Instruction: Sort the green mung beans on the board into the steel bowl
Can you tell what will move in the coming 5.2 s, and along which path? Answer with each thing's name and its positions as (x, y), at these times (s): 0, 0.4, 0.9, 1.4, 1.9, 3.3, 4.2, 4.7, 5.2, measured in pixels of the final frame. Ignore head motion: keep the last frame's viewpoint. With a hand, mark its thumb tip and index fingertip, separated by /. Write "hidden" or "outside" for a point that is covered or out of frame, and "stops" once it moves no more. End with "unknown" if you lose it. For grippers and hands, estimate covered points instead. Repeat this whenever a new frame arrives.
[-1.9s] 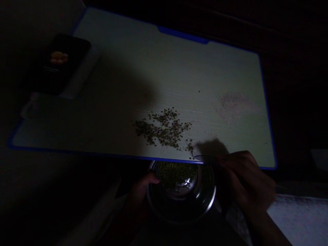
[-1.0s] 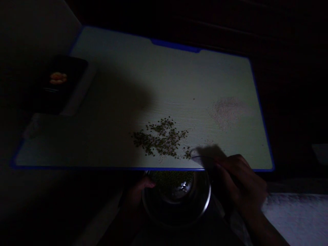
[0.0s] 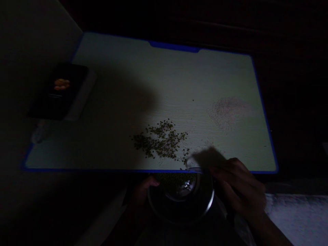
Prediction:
small spoon with reddish handle: (204, 169) (203, 168) (205, 170) (193, 172) (215, 152) (203, 169) (211, 159) (199, 166) (199, 169)
right hand: (220, 179)/(214, 174) (221, 181)/(214, 177) (221, 181)/(214, 175) (211, 184)/(200, 179) (227, 170)/(221, 162) (218, 181)/(211, 176) (224, 176)/(218, 169) (217, 177)/(206, 171) (220, 182)/(209, 175)

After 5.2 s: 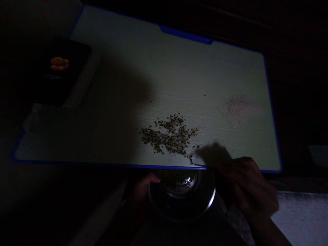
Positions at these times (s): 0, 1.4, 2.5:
small spoon with reddish handle: (210, 166) (208, 165) (215, 161)
right hand: (230, 179)/(223, 173) (226, 174)/(217, 168) (231, 173)/(224, 168)

